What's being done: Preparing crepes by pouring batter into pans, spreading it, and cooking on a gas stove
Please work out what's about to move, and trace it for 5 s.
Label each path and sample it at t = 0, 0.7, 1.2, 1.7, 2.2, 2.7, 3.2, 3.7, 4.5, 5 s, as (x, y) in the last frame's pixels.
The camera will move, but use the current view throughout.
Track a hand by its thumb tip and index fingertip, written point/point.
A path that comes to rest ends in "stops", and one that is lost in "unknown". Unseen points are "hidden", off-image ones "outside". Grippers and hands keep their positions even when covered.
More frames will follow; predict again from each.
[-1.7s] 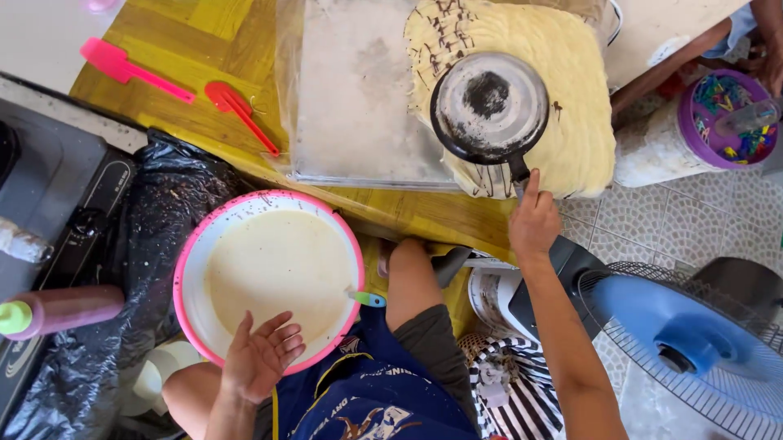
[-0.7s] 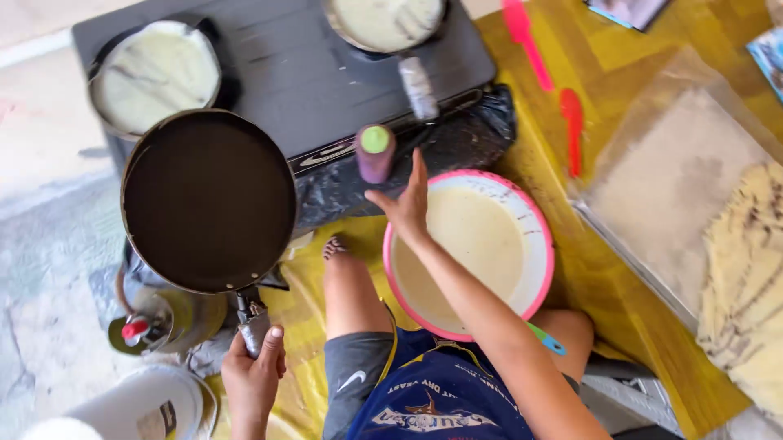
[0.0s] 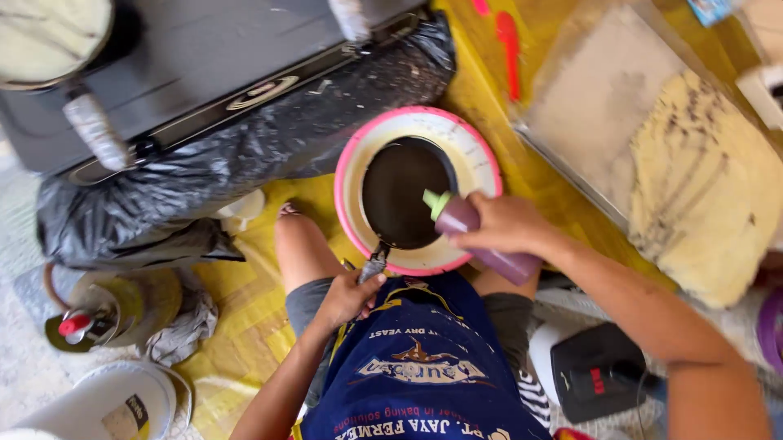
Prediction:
black frying pan with wrapped handle: (409, 193) (461, 194) (58, 170) (371, 180) (400, 171) (407, 164) (389, 154) (440, 153) (461, 176) (420, 176)
purple squeeze bottle with green cap: (483, 236) (543, 251) (291, 84) (289, 96) stops
ladle with green and blue handle: (483, 251) (483, 251) (483, 251) (475, 250) (521, 215) (491, 201) (492, 165) (493, 200) (545, 200) (529, 216)
left hand: (379, 275)/(369, 296) (420, 271)/(413, 286) (207, 299)/(210, 292) (343, 276)/(338, 288) (355, 241)/(331, 243) (374, 225)/(368, 246) (363, 238)/(371, 256) (403, 222)/(402, 244) (412, 261)/(402, 274) (379, 249)/(359, 252)
right hand: (462, 223)/(480, 189) (512, 249)/(538, 221) (281, 109)/(301, 63) (472, 253)/(484, 244) (547, 225)/(545, 216) (524, 232)/(521, 207) (527, 203)/(524, 176) (531, 237)/(527, 211) (570, 247)/(582, 227) (544, 243)/(554, 224)

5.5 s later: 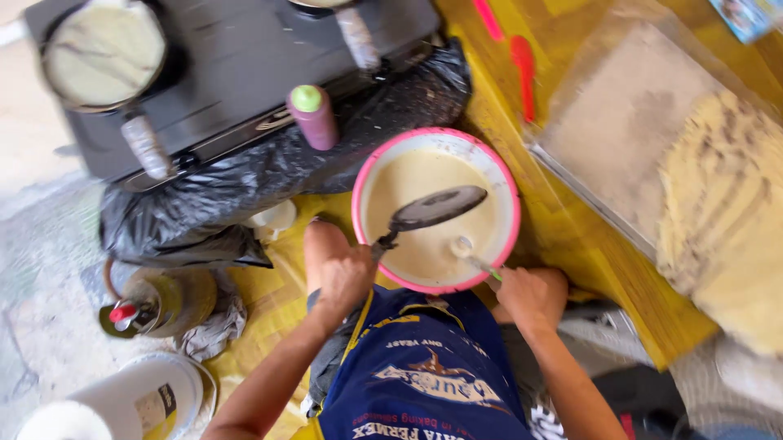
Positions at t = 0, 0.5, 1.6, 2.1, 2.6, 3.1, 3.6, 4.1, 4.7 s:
black frying pan with wrapped handle: (438, 208) (440, 190) (127, 42) (128, 58) stops
black frying pan with wrapped handle: (104, 53) (104, 53) (478, 133) outside outside (296, 104) (166, 185) (373, 197) (476, 229)
purple squeeze bottle with green cap: (313, 117) (313, 117) (313, 117) (313, 117) (313, 117) (323, 117) (334, 117) (450, 211) (548, 260)
ladle with green and blue handle: (486, 266) hidden (510, 277) stops
left hand: (374, 258)/(364, 261) (412, 267)/(407, 276) (155, 115)/(174, 133) unknown
right hand: (496, 282)/(500, 277) (399, 237)/(399, 229) (527, 246)/(495, 225) (666, 326)/(710, 323) (723, 305)/outside (377, 241)/(366, 252) (319, 141)/(363, 94) (446, 205)/(457, 161) (516, 273)/(548, 246)

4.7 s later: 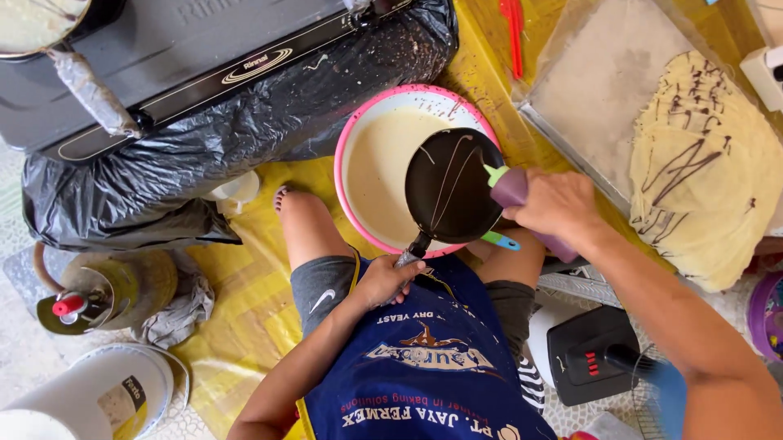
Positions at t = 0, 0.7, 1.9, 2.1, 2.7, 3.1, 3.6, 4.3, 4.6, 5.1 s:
black frying pan with wrapped handle: (456, 185) (79, 158) (405, 150) (421, 149) (414, 128) (464, 132) (475, 166) (473, 178) (429, 162) (427, 165)
purple squeeze bottle with green cap: (532, 210) (294, 60) (289, 69) stops
ladle with green and blue handle: (493, 237) (493, 237) (523, 203) (503, 193) (516, 153) (511, 190) (526, 179) (533, 183) (508, 206) (476, 232)
left hand: (422, 264)/(411, 281) (211, 282)/(217, 291) (363, 212)/(340, 217) (376, 204)/(365, 226) (377, 212)/(383, 232) (427, 204)/(424, 225) (421, 233)/(404, 247) (405, 245)/(395, 260) (366, 234)/(344, 231) (365, 227)/(349, 233)
right hand: (501, 225)/(530, 197) (279, 84)/(308, 36) (554, 226)/(556, 203) (529, 225)/(532, 198) (538, 194)/(544, 165) (534, 229)/(539, 199) (537, 216)/(550, 195) (544, 218)/(560, 199) (524, 234)/(532, 218) (491, 243)/(487, 241)

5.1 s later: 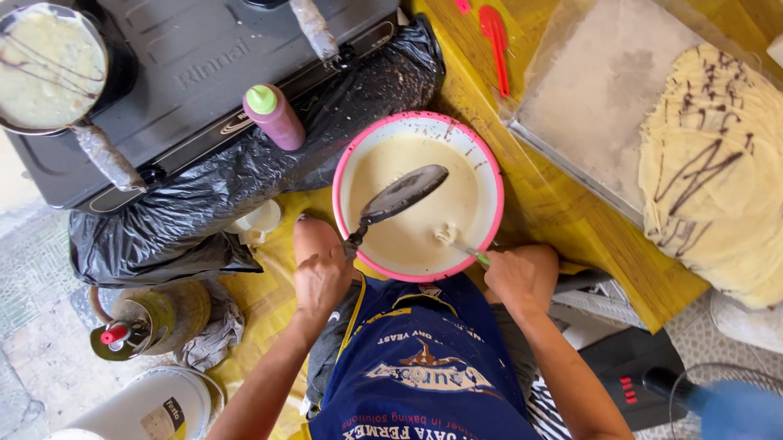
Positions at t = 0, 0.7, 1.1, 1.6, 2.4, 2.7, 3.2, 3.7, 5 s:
black frying pan with wrapped handle: (404, 193) (389, 176) outside outside outside stops
black frying pan with wrapped handle: outside outside outside (594, 167) (771, 163) (593, 63) (154, 174) (325, 198) (148, 193)
purple squeeze bottle with green cap: (274, 117) (274, 117) (274, 117) (274, 117) (274, 117) (274, 117) (274, 117) (425, 224) (291, 118)
ladle with green and blue handle: (472, 252) (493, 255) stops
left hand: (352, 255)/(336, 262) (374, 256)/(373, 272) (321, 53)/(331, 76) (275, 8)/(299, 37) (371, 175)/(389, 188) (495, 233)/(488, 194) (237, 290)/(233, 291) (329, 286)/(327, 298) (242, 299)/(242, 305)
right hand: (490, 263)/(487, 261) (333, 28)/(333, 36) outside/(406, 1) (594, 282)/(570, 268) (709, 277)/(769, 256) (580, 223)/(535, 227) (277, 151)/(308, 89) (403, 240)/(409, 192) (273, 140)/(292, 91)

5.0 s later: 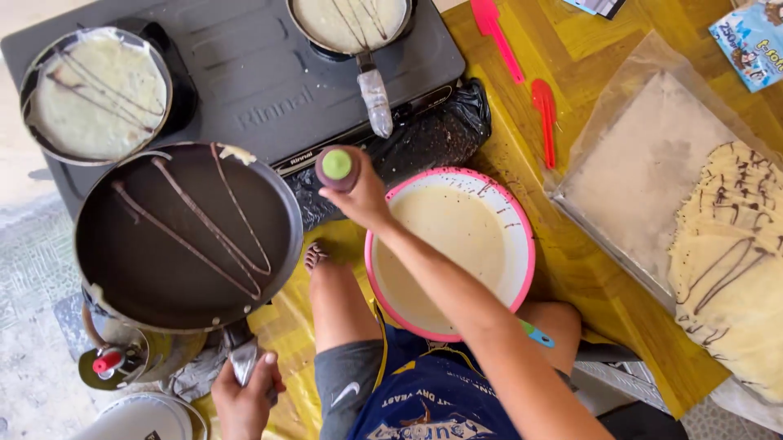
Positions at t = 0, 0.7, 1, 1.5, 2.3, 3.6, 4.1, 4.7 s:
black frying pan with wrapped handle: (188, 237) (449, 191) (575, 295) outside (634, 366) (424, 255) (447, 242) (440, 215)
ladle with green and blue handle: (527, 328) (527, 328) (527, 328) (527, 328) (527, 328) (544, 291) (537, 294) (553, 275)
red plastic spatula: (546, 120) (562, 109) (644, 331) outside (729, 403) (545, 112) stops
left hand: (269, 355)/(267, 360) (430, 298)/(418, 305) (514, 351)/(494, 355) outside (556, 411)/(526, 408) (388, 330)/(364, 328) (409, 298)/(401, 316) (413, 308)/(418, 320)
right hand: (320, 191)/(346, 146) (560, 148)/(568, 128) (635, 363)/(646, 353) outside (706, 430)/(707, 412) (575, 310)/(575, 305) (578, 332)/(572, 304) (600, 323)/(593, 293)

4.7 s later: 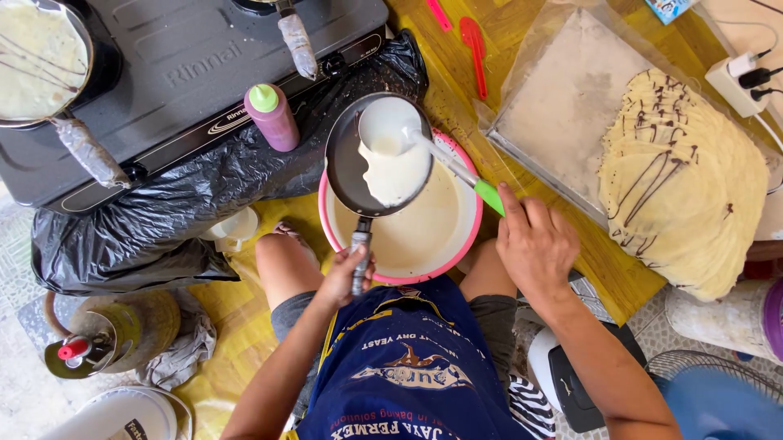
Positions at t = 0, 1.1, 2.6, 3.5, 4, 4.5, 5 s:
black frying pan with wrapped handle: (29, 59) (29, 59) (29, 59) outside (545, 175) (665, 203) (609, 95)
black frying pan with wrapped handle: (379, 154) (448, 193) (360, 187) outside hidden hidden hidden
ladle with green and blue handle: (467, 176) (517, 205) hidden (467, 254) stops
left hand: (363, 245)/(370, 258) (395, 267)/(385, 280) (364, 260)/(348, 268) (95, 132)/(121, 149) (87, 141)/(115, 157) (200, 221)/(240, 261) (443, 236)/(437, 218)
right hand: (515, 217)/(503, 187) (543, 249)/(550, 222) (405, 227)/(406, 217) (332, 115)/(311, 117) (556, 287)/(539, 268) (634, 295)/(682, 276) (567, 217)/(555, 216)

